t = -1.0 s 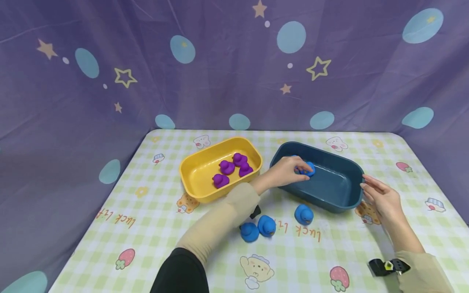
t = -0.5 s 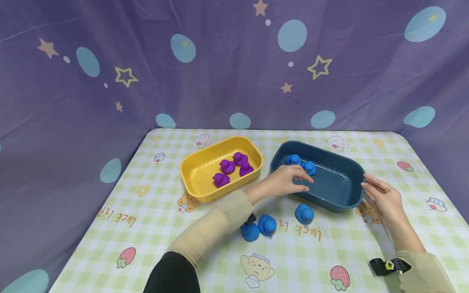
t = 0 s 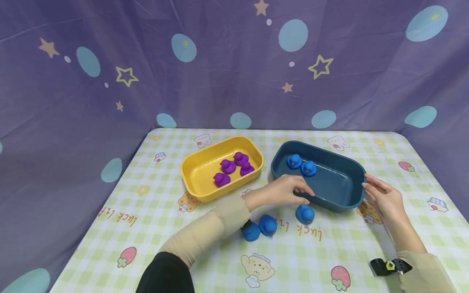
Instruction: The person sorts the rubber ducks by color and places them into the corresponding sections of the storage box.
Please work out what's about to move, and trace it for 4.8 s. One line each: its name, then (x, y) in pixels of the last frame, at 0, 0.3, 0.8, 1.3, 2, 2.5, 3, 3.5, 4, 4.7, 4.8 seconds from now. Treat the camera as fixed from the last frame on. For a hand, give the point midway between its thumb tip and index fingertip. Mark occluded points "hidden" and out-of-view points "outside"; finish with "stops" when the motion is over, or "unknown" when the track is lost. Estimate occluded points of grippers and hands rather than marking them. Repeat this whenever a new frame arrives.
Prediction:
blue rubber duck: (306, 214) (305, 214) (307, 215) (307, 215) (306, 216) (306, 216) (306, 216) (306, 216) (309, 216) (315, 204) (317, 202)
left hand: (306, 200) (306, 209) (306, 216) (306, 217) (307, 218) (307, 219) (306, 218) (305, 219) (307, 217) (313, 204) (314, 202)

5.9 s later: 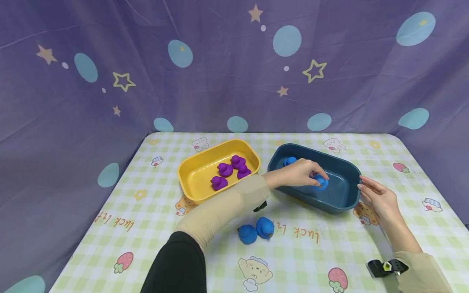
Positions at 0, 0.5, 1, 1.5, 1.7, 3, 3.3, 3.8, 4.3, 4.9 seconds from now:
left hand: (319, 183) (323, 178) (323, 179) (323, 178) (322, 179) (323, 176) (322, 175) (319, 178) (310, 186) (292, 198)

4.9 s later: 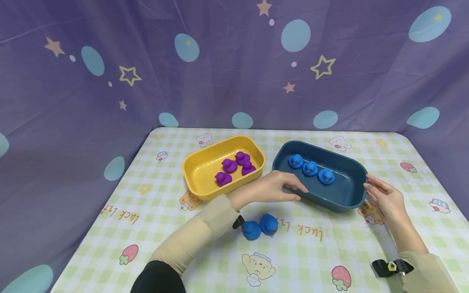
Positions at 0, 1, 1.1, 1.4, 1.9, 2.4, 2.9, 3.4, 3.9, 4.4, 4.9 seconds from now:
blue rubber duck: (251, 230) (251, 230) (251, 230) (251, 230) (252, 231) (252, 231) (252, 231) (251, 228) (254, 214) (263, 197) (273, 183)
left hand: (298, 196) (258, 220) (256, 221) (251, 225) (248, 228) (248, 230) (248, 231) (247, 228) (249, 214) (257, 198) (268, 183)

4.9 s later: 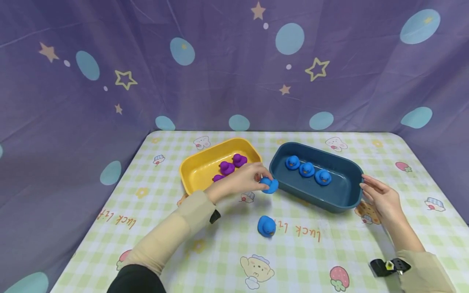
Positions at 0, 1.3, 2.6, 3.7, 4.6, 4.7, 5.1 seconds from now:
blue rubber duck: (270, 185) (287, 169) (291, 174) (293, 176) stops
left hand: (265, 185) (285, 168) (289, 173) (291, 175) (292, 174) (293, 174) (294, 180)

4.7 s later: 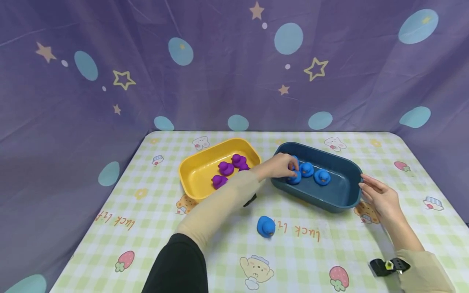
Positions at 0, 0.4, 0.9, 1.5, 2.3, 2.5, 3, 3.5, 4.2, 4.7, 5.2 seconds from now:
blue rubber duck: (266, 226) (266, 226) (266, 226) (266, 226) (266, 227) (266, 227) (267, 227) (267, 227) (267, 225) (271, 218) (277, 210)
left hand: (292, 174) (293, 180) (290, 194) (280, 211) (271, 224) (270, 226) (268, 229) (269, 231) (267, 228) (271, 220) (276, 212)

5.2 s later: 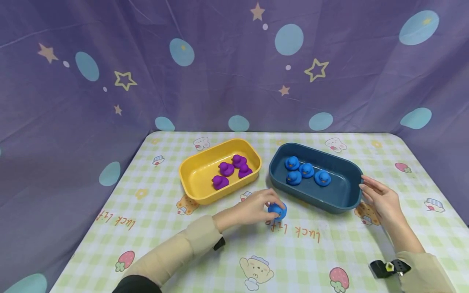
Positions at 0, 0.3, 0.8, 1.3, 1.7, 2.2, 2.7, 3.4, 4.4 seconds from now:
blue rubber duck: (278, 211) (282, 204) (293, 194) (304, 186) (308, 182) (312, 180) (311, 182) (310, 185) (309, 186)
left hand: (276, 212) (281, 206) (292, 195) (302, 186) (308, 182) (311, 182) (310, 183) stops

